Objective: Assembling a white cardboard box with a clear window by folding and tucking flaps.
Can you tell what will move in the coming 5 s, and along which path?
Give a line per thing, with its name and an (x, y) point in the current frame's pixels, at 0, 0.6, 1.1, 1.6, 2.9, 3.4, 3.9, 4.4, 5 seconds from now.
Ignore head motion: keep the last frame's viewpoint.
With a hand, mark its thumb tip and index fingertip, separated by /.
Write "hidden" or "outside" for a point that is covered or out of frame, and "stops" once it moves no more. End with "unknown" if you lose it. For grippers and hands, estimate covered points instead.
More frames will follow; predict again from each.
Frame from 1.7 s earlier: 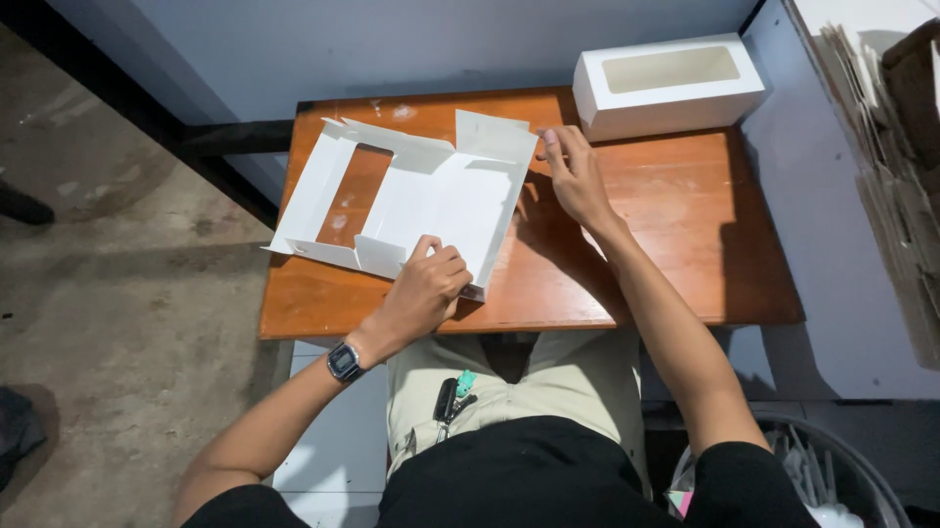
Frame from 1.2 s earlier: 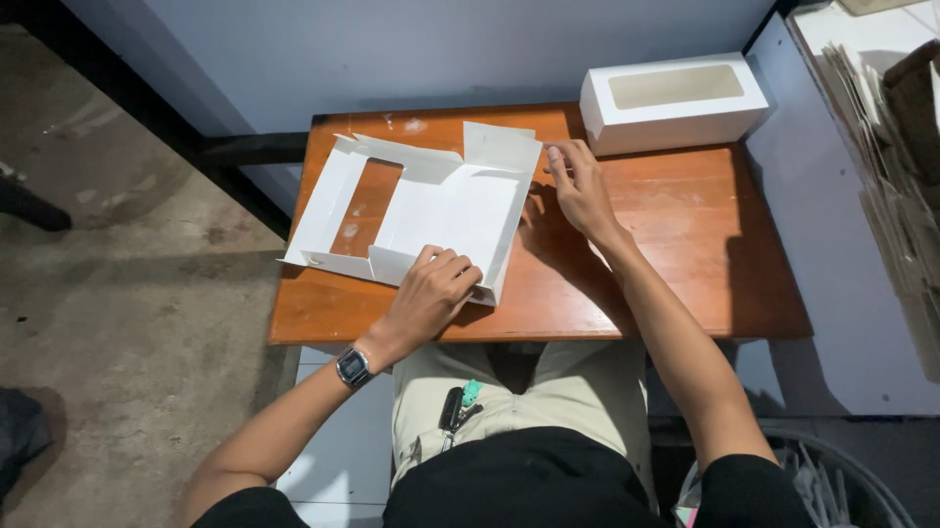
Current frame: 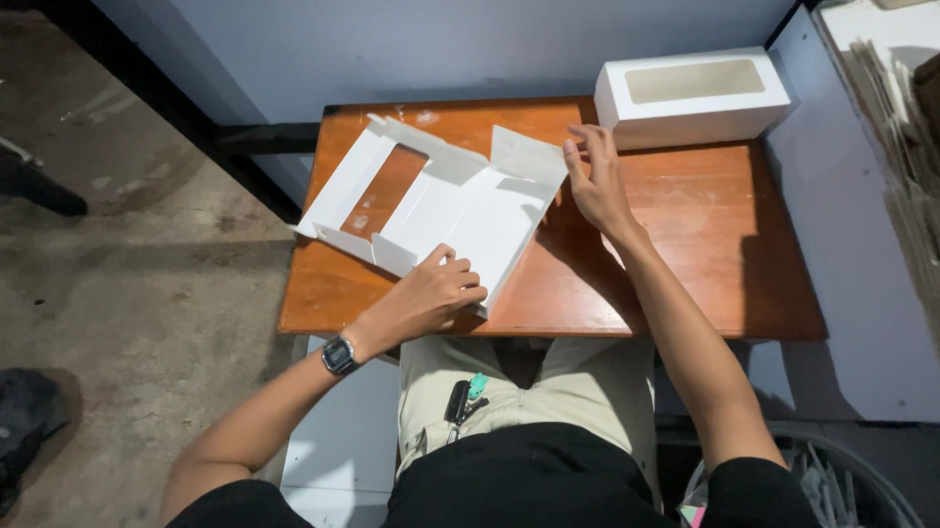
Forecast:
white cardboard box with clear window: (436, 210) (442, 176) (436, 171) (437, 172) (446, 180) (446, 188) (445, 195) stops
left hand: (458, 299)/(467, 299) (497, 276)/(495, 255) (510, 239)/(497, 241) (495, 248)/(488, 246) (505, 269)/(500, 263) (500, 282)/(507, 262) (519, 287)/(524, 267) (523, 281)/(528, 263) (529, 279)/(529, 269)
right hand: (568, 142)/(569, 126) (530, 231)/(533, 244) (527, 235)/(526, 242) (516, 250)/(513, 259) (516, 262)/(517, 273) (521, 271)/(522, 284) (537, 279)/(532, 282) (536, 276)/(534, 289) (532, 313)/(531, 288)

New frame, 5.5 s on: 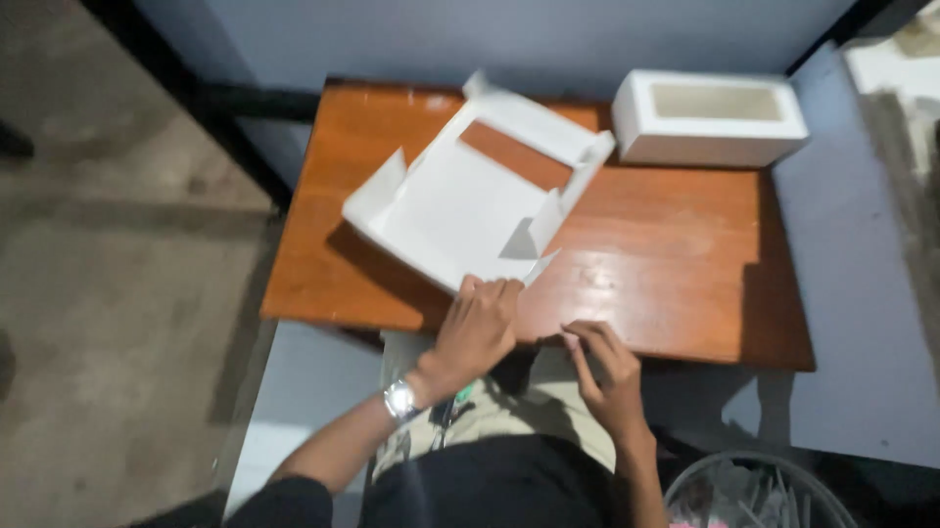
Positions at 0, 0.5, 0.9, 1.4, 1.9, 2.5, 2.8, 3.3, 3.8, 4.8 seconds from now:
white cardboard box with clear window: (473, 191) (475, 213) (474, 205) (512, 188) (519, 195) (513, 187) (506, 178) (494, 182) (490, 179) (490, 174)
left hand: (506, 312)/(516, 299) (351, 237)/(338, 208) (398, 197)/(368, 155) (435, 143)/(431, 120) (462, 205)/(441, 118) (449, 171)/(438, 108) (479, 149)/(474, 135) (571, 202)/(570, 185) (566, 199)/(555, 190) (564, 188)/(563, 184)
right hand: (573, 339)/(570, 326) (581, 338)/(575, 332) (610, 220)/(599, 216) (588, 155)/(596, 147) (602, 166)/(610, 147) (568, 202)/(605, 124) (560, 187)/(595, 136) (571, 203)/(586, 136) (577, 191)/(577, 183) (586, 174)/(582, 174)

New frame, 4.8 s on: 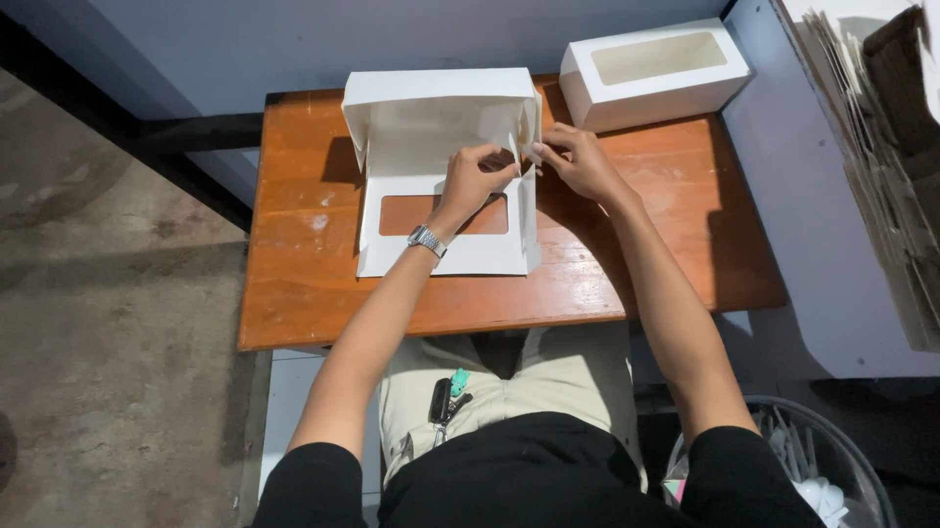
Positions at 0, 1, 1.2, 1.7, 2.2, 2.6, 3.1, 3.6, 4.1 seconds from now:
left hand: (516, 166)/(514, 163) (517, 165)/(517, 161) (519, 167)/(520, 160) (508, 162)/(513, 146) (502, 147)/(506, 138) (498, 148)/(502, 137) (505, 159)/(512, 148) stops

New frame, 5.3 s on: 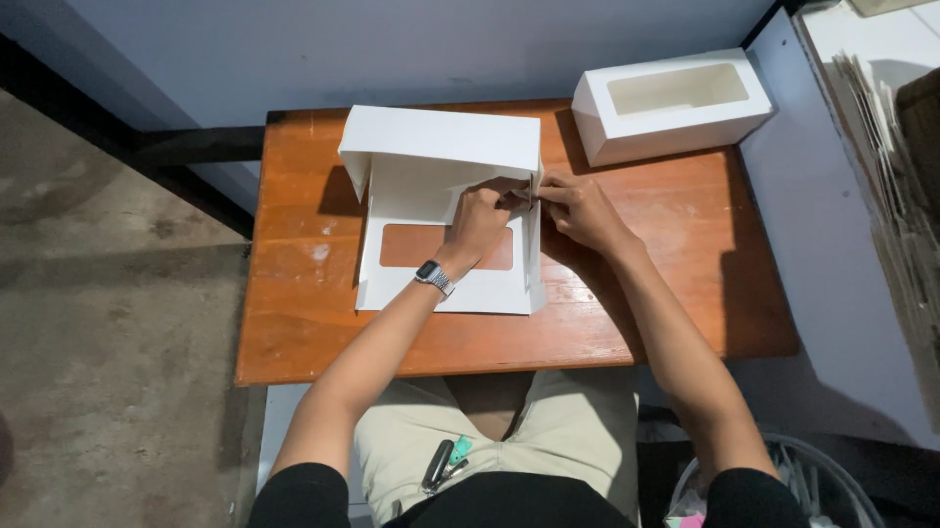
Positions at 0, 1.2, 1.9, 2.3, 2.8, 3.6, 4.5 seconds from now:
white cardboard box with clear window: (445, 201) (442, 201) (442, 201) (440, 207) (438, 220) (396, 157) (428, 119)
left hand: (515, 203)/(523, 186) (526, 199)/(521, 193) (527, 197)/(523, 180) (532, 207)/(518, 196) (547, 245)/(531, 237) (437, 260)/(444, 267) (341, 143)/(369, 133)
right hand: (551, 202)/(535, 193) (541, 200)/(533, 191) (545, 196)/(528, 186) (551, 217)/(527, 209) (538, 227)/(543, 167) (604, 158)/(568, 127) (540, 186)/(539, 170)

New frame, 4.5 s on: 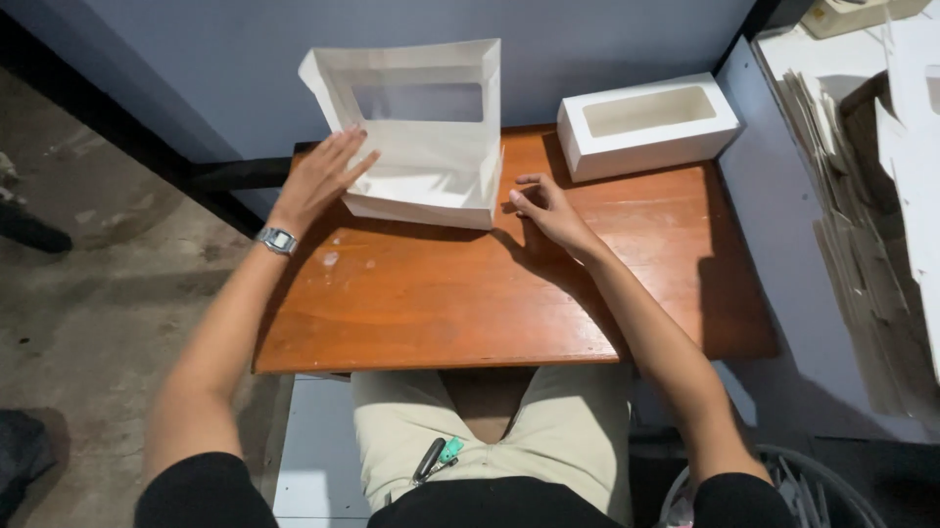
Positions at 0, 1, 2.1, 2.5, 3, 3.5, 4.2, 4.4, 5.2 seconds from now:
white cardboard box with clear window: (419, 142) (442, 146) (434, 158) (432, 156) (433, 156) (432, 155) (432, 156) (433, 155) (435, 143)
left hand: (343, 163)/(368, 155) (511, 177)/(505, 178) (510, 182)/(511, 168) (512, 175)/(515, 165) (513, 170)/(511, 179) (514, 172)/(516, 175) (514, 180)/(517, 177) (512, 183)/(514, 172) (512, 171)/(516, 171)
right hand: (514, 196)/(517, 184) (518, 182)/(518, 203) (530, 177)/(526, 186) (530, 181)/(525, 188) (531, 177)/(528, 185) (528, 175)/(524, 185) (526, 185)/(524, 191) (527, 187)/(525, 194) (527, 176)/(522, 192)

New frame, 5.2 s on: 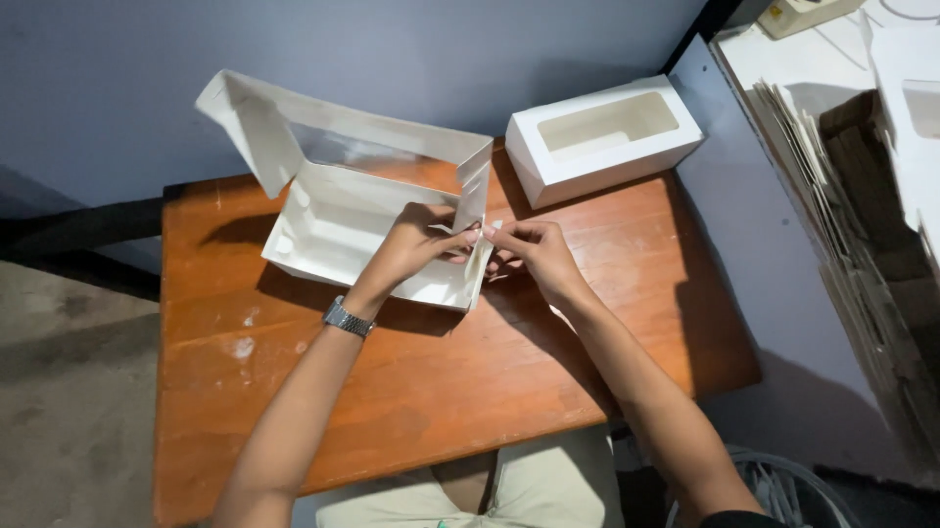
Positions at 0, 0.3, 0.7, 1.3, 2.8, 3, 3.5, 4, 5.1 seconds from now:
white cardboard box with clear window: (370, 202) (373, 211) (371, 208) (374, 217) (384, 215) (381, 214) (398, 221) (445, 229) (440, 249)
left hand: (477, 235)/(478, 228) (482, 238)/(478, 238) (474, 241)/(479, 226) (474, 243)/(479, 227) (506, 257)/(500, 252) (503, 267)/(483, 256) (494, 304)/(481, 264) (351, 210)/(307, 159) (289, 222)/(289, 198)
right hand: (492, 231)/(487, 249) (491, 235)/(487, 250) (499, 233)/(493, 240) (494, 237)/(483, 242) (503, 229)/(495, 251) (513, 217)/(504, 238) (493, 250)/(521, 209) (570, 207)/(595, 162) (548, 214)/(586, 167)

